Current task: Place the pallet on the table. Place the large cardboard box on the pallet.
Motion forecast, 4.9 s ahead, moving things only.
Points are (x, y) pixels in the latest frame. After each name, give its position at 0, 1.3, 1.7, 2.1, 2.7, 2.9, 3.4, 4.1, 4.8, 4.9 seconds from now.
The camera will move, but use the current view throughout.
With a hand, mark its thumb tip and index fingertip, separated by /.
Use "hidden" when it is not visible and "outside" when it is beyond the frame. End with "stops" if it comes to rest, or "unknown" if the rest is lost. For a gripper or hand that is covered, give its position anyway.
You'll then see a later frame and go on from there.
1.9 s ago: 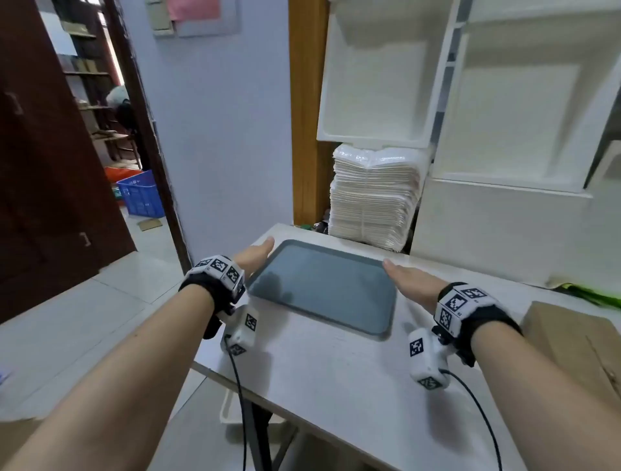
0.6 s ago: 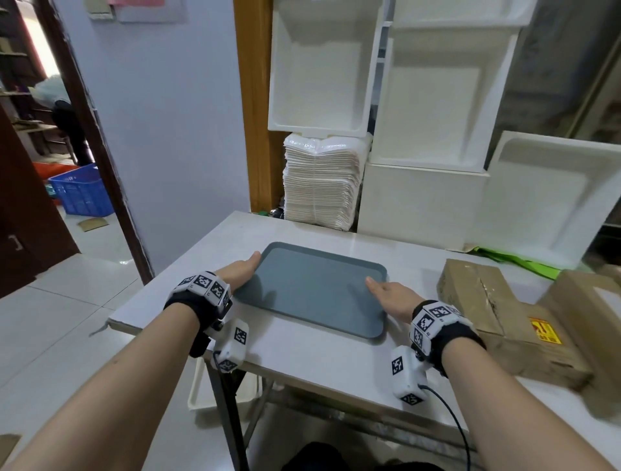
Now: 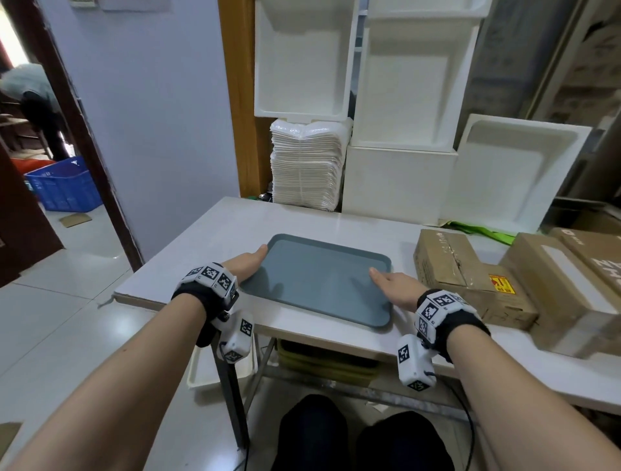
grey-blue plastic tray: (318, 279) (329, 288) (340, 279) stops
large ZHUAN printed cardboard box: (597, 257) (597, 257) (597, 257) (597, 257) (597, 257) (597, 257) outside outside outside (537, 177)
left hand: (266, 243)/(261, 265) (265, 240)/(262, 257) (363, 197)/(368, 225) (547, 207)/(553, 236) outside/(593, 252) (617, 229)/(580, 253) outside/(611, 273) outside (491, 120)/(519, 146) (444, 119)/(465, 143)
right hand: (370, 269)/(381, 282) (386, 260)/(399, 268) (476, 218)/(471, 229) outside outside outside outside outside outside/(596, 163) (567, 124)/(537, 163)

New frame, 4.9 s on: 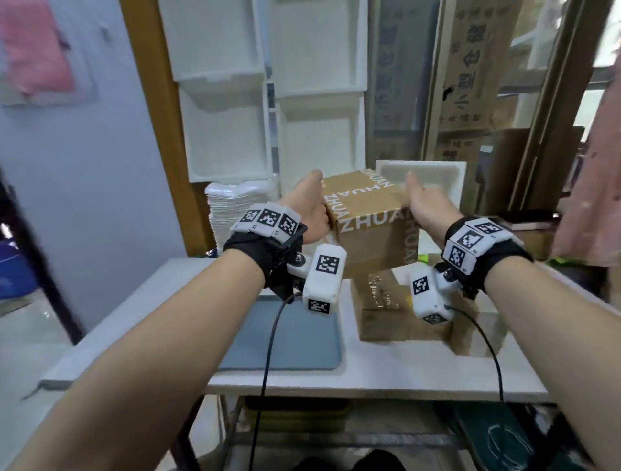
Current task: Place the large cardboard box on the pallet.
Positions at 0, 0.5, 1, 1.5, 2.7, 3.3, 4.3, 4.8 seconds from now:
large ZHUAN printed cardboard box: (369, 219) (265, 269) (263, 287) (262, 282) (264, 286) (263, 286) (264, 290) (258, 311)
left hand: (322, 178)/(345, 193) (220, 225)/(240, 252) (233, 254)/(259, 279) (202, 232)/(215, 249) (197, 257)/(219, 270) (211, 250)/(241, 264) (215, 275)/(243, 280) (206, 288)/(237, 294)
right hand: (411, 171)/(409, 199) (297, 234)/(296, 251) (300, 273)/(295, 285) (304, 248)/(306, 251) (329, 231)/(324, 240) (325, 254)/(337, 261) (327, 255)/(304, 272) (331, 266)/(307, 282)

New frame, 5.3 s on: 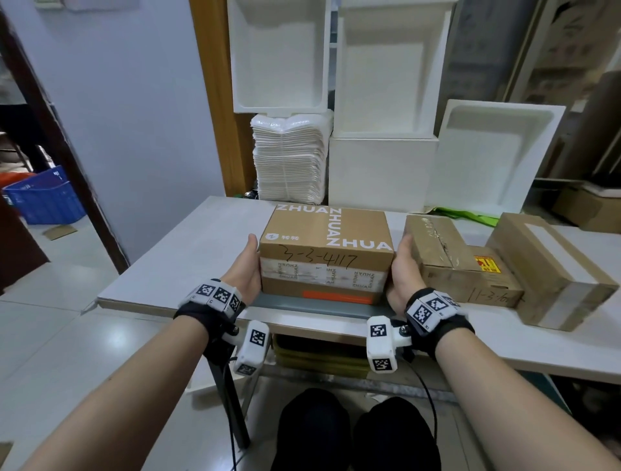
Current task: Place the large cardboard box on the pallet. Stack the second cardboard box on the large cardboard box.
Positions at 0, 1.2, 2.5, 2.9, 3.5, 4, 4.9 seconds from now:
large ZHUAN printed cardboard box: (326, 253) (364, 250) (353, 255) stops
white-taped cardboard box marked 4122: (550, 270) (550, 270) (550, 270) (550, 270) (564, 269) (569, 229) (348, 178)
left hand: (254, 233)/(289, 244) (277, 231)/(297, 249) (331, 127)/(340, 159) (498, 140)/(492, 174) (581, 214)/(586, 242) (597, 189)/(614, 219) (332, 118)/(369, 155)
right hand: (407, 231)/(373, 241) (443, 237)/(406, 247) (525, 169)/(484, 194) outside/(582, 207) outside outside/(598, 211) (383, 127)/(364, 155)

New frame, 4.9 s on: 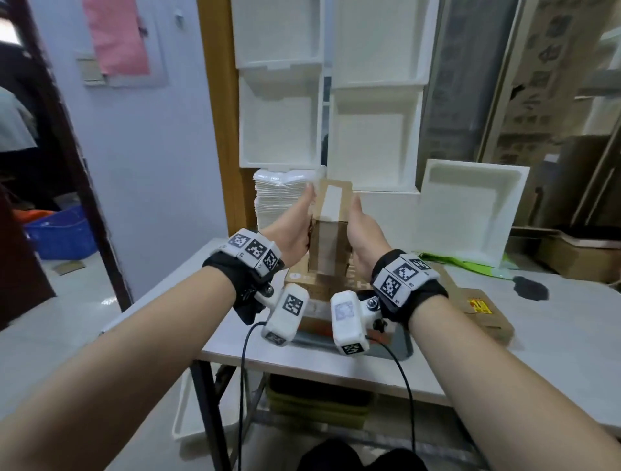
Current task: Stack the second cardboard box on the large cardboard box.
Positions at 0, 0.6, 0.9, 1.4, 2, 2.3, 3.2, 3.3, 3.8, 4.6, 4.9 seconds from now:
white-taped cardboard box marked 4122: (331, 228) (320, 240) (335, 238) (349, 239) (347, 248) (347, 249) (348, 244) (347, 246) (340, 244) stops
left hand: (312, 183)/(346, 211) (295, 209)/(319, 238) (292, 213)/(302, 244) (311, 206)/(341, 227) (312, 219)/(343, 240) (319, 226)/(349, 243) (305, 193)/(309, 217) (304, 195)/(320, 219) (291, 196)/(313, 215) (282, 201)/(299, 220) (285, 208)/(309, 227)
right hand: (354, 190)/(343, 210) (341, 217)/(351, 210) (364, 225)/(347, 220) (392, 213)/(376, 231) (378, 235)/(372, 246) (377, 243)/(365, 249) (379, 243)/(372, 261) (380, 244)/(378, 260) (395, 219)/(381, 223) (395, 221)/(406, 229) (394, 201)/(406, 217)

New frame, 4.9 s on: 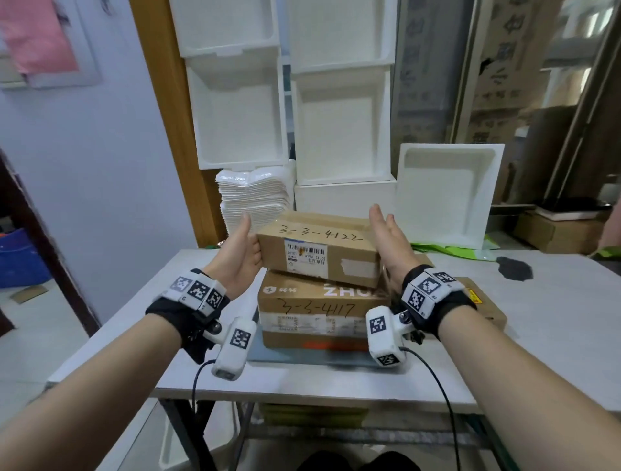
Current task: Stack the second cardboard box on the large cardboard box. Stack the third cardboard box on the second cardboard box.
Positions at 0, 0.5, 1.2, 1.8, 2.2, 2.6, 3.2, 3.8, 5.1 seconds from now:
white-taped cardboard box marked 4122: (318, 248) (320, 255) (316, 260) (317, 260) (325, 265) stops
small clear-taped cardboard box with black print: (424, 262) (424, 262) (424, 262) (424, 262) (424, 262) (424, 262) (424, 262) (446, 297) (468, 213)
left hand: (250, 214)/(280, 232) (247, 215)/(276, 234) (257, 232)/(289, 242) (256, 234)/(289, 245) (229, 204)/(248, 226) (259, 172)/(272, 198) (427, 212)/(418, 230) (425, 261)/(412, 276) (412, 157)/(445, 185)
right hand: (371, 197)/(386, 211) (383, 226)/(390, 234) (373, 223)/(362, 236) (376, 222)/(363, 235) (406, 216)/(400, 236) (445, 212)/(428, 229) (513, 250)/(488, 269) (482, 265)/(458, 281) (500, 167)/(461, 185)

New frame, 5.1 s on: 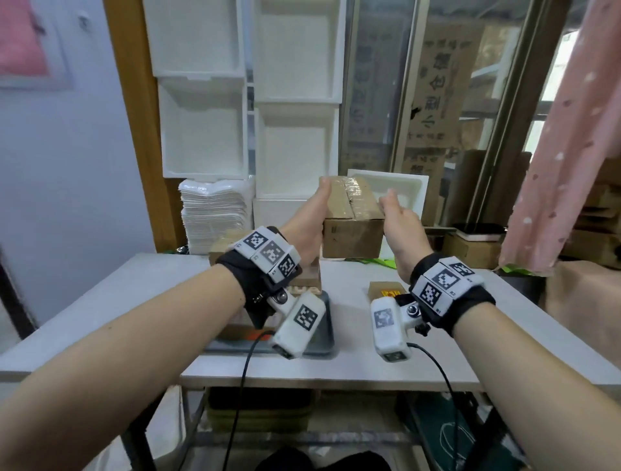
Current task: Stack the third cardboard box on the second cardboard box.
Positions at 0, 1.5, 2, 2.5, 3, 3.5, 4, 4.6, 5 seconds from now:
white-taped cardboard box marked 4122: (225, 248) (225, 248) (225, 248) (225, 248) (225, 248) (225, 248) (225, 248) (259, 262) (258, 263)
small clear-taped cardboard box with black print: (351, 218) (274, 223) (275, 217) (264, 222) (262, 218) (267, 219) stops
left hand: (328, 179)/(354, 201) (268, 202)/(267, 208) (251, 177)/(254, 192) (221, 191)/(230, 199) (207, 179)/(227, 200) (211, 189)/(234, 206) (219, 195)/(245, 207) (209, 220)/(239, 239) (212, 225)/(241, 241)
right hand: (391, 191)/(372, 203) (296, 209)/(295, 206) (316, 192)/(303, 201) (314, 193)/(303, 204) (304, 188)/(305, 200) (313, 179)/(303, 201) (298, 192)/(298, 203) (322, 220)/(303, 236) (316, 230)/(307, 242)

